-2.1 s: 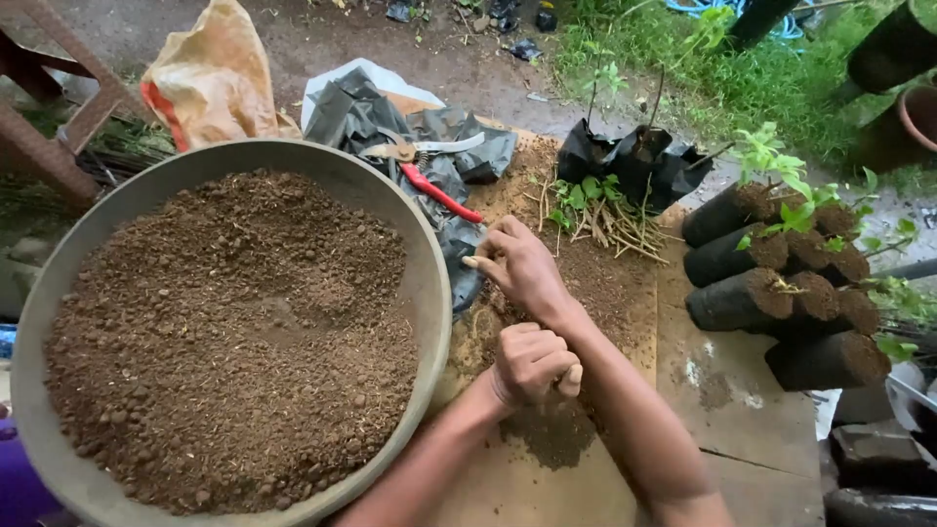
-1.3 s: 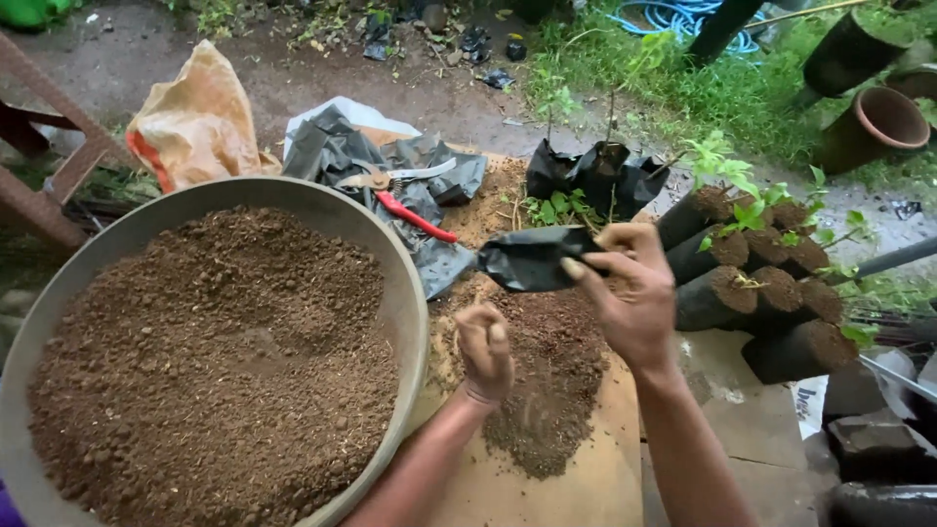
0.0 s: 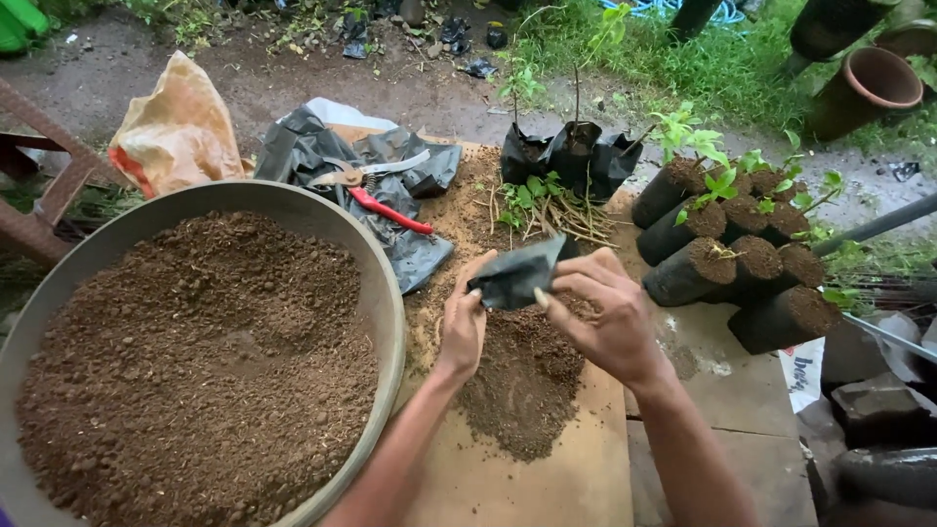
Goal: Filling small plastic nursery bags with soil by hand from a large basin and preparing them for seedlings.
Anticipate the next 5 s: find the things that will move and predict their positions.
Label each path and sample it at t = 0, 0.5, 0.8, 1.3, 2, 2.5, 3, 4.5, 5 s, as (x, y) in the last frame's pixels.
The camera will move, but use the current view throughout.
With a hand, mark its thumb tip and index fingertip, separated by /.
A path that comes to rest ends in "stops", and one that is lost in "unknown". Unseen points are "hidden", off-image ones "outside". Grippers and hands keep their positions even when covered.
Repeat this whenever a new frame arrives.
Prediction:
small black plastic nursery bag: (520, 274) (535, 282) (478, 239) (423, 243) (629, 399) (620, 417) (508, 419) hidden (448, 356)
left hand: (483, 295)/(498, 255) (515, 333)/(525, 273) (474, 290)/(453, 238) (458, 287)/(420, 260) (586, 420)/(577, 368) (567, 437)/(568, 389) (504, 435)/(479, 394) unknown
right hand: (542, 298)/(549, 298) (548, 300)/(563, 295) (595, 259)/(565, 252) (456, 307)/(452, 282) (438, 325)/(430, 305) (414, 332)/(411, 325) (433, 383)/(425, 373) (452, 407)/(435, 392) (522, 310)/(514, 292)

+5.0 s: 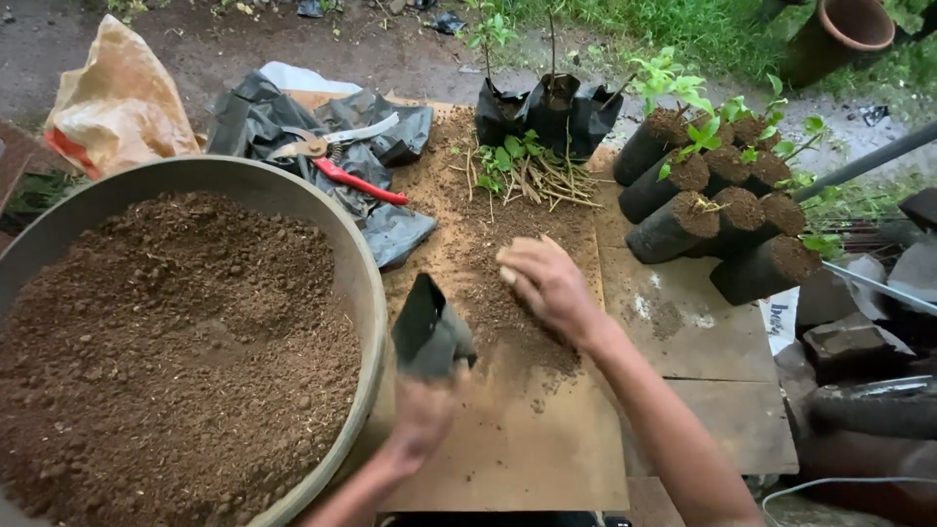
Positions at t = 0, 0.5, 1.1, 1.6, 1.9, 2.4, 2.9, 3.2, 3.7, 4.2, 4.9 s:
small black plastic nursery bag: (430, 331) (463, 248) (459, 237) (467, 240) (472, 241) (471, 242) (466, 241) (437, 236) (466, 240) (473, 244) (488, 249)
left hand: (466, 358)/(461, 337) (469, 297)/(442, 253) (469, 284)/(441, 251) (470, 286)/(444, 246) (472, 280)/(447, 250) (471, 290)/(448, 249) (469, 277)/(444, 248) (461, 255)/(396, 233) (472, 294)/(448, 258) (483, 281)/(452, 251) (483, 294)/(461, 257)
right hand: (504, 278)/(495, 261) (560, 274)/(526, 277) (482, 317)/(484, 287) (513, 251)/(511, 272) (551, 156)/(544, 182) (490, 146)/(486, 167) (595, 190)/(527, 174) (460, 321)/(462, 287) (514, 245)/(504, 239) (499, 318)/(492, 273) (577, 167)/(562, 194)

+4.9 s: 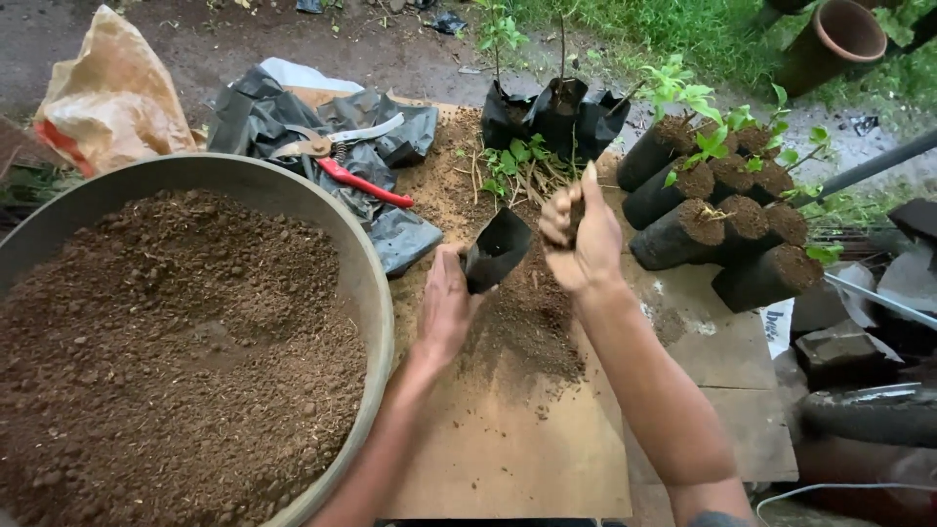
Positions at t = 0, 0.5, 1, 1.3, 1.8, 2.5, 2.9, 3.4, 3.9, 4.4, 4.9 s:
left hand: (490, 296)/(470, 258) (496, 296)/(469, 255) (494, 298)/(469, 258) (492, 304)/(468, 253) (500, 292)/(462, 233) (497, 291)/(450, 222) (497, 292)/(449, 217) (495, 292)/(450, 221) (478, 286)/(452, 217) (498, 307)/(456, 238) (201, 342)/(202, 308)
right hand: (592, 171)/(576, 198) (543, 142)/(515, 175) (501, 262)/(539, 185) (476, 285)/(497, 241) (552, 285)/(550, 252) (547, 254)/(535, 280) (558, 160)/(526, 179) (517, 283)/(524, 209) (483, 291)/(495, 240) (489, 284)/(511, 236) (326, 340)/(309, 301)

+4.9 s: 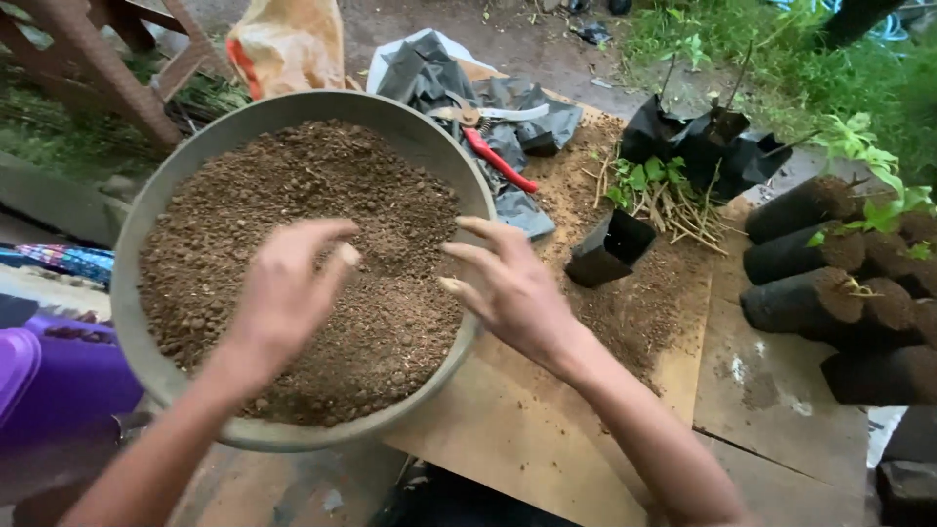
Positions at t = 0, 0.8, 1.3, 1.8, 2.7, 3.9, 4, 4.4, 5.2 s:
left hand: (346, 255)/(354, 227) (332, 159)/(344, 152) (350, 196)/(344, 176) (367, 194)/(370, 189) (619, 307)/(623, 294) (628, 290)/(595, 203) (634, 289)/(590, 199) (629, 279)/(597, 196) (631, 278)/(605, 198)
right hand: (445, 288)/(441, 248) (348, 182)/(347, 145) (366, 216)/(377, 183) (372, 179)/(368, 194) (619, 309)/(596, 304) (584, 326)/(600, 297) (589, 320)/(601, 305) (630, 295)/(624, 317) (730, 169)/(686, 190)

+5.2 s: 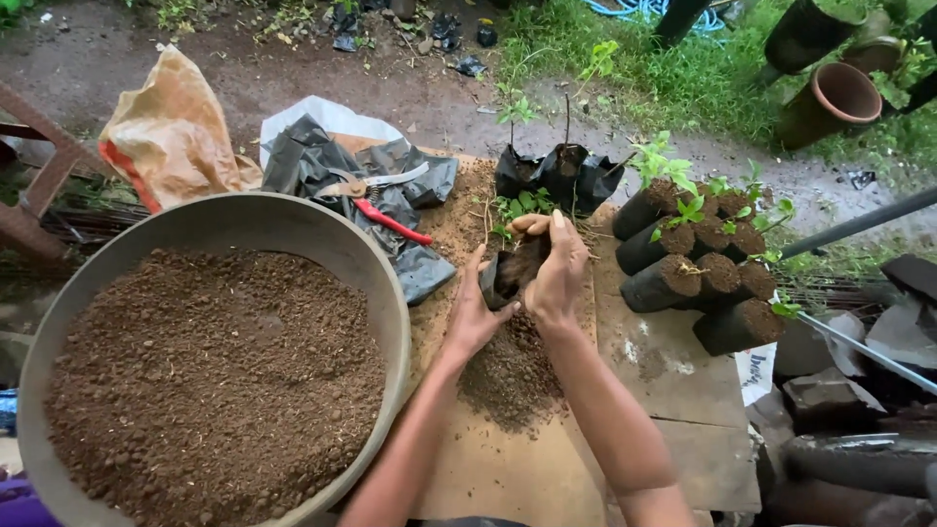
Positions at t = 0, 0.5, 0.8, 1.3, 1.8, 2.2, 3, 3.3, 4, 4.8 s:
left hand: (522, 305)/(484, 242) (521, 303)/(477, 240) (490, 293)/(490, 245) (461, 259)/(494, 240) (454, 258)/(492, 245) (450, 264)/(488, 250) (423, 258)/(465, 246) (427, 253)/(473, 246) (473, 258)/(499, 242) (455, 264)/(498, 249)
right hand: (559, 213)/(533, 235) (534, 313)/(527, 303) (500, 342)/(511, 336) (581, 229)/(566, 249) (571, 237)/(535, 218) (486, 309)/(522, 246) (461, 357)/(459, 321) (464, 349)/(476, 338) (580, 206)/(566, 222) (519, 270)/(526, 250)

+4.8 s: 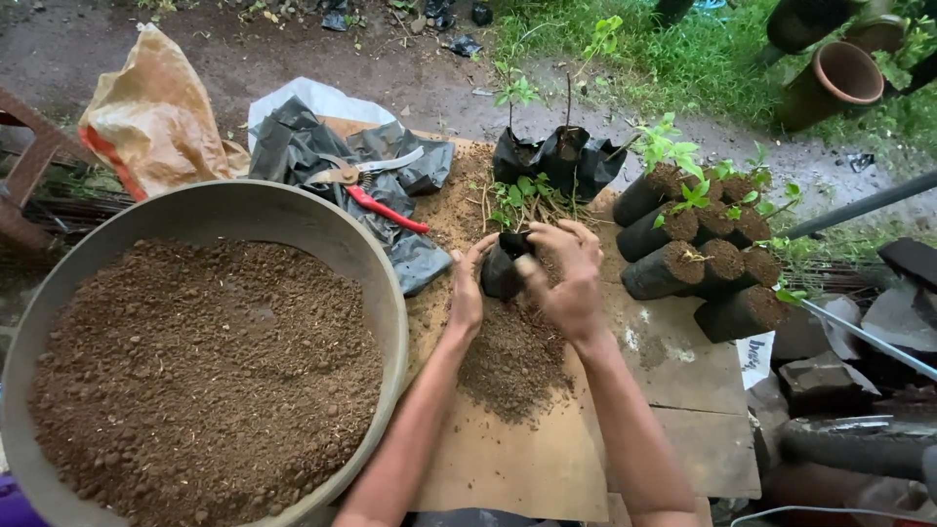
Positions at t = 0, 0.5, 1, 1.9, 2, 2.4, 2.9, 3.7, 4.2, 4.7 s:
left hand: (452, 252)/(496, 236) (414, 254)/(469, 226) (411, 252)/(467, 242) (466, 253)/(506, 240) (465, 253)/(508, 241) (421, 245)/(455, 232) (435, 243)/(471, 235) (454, 250)/(500, 239) (420, 246)/(471, 232) (467, 253)/(508, 238)
right hand: (519, 259)/(526, 237) (524, 306)/(526, 305) (485, 333)/(493, 322) (537, 219)/(525, 237) (535, 246)/(524, 258) (446, 351)/(449, 313) (468, 332)/(468, 333) (561, 238)/(543, 235) (482, 373)/(495, 348) (580, 255)/(555, 271)

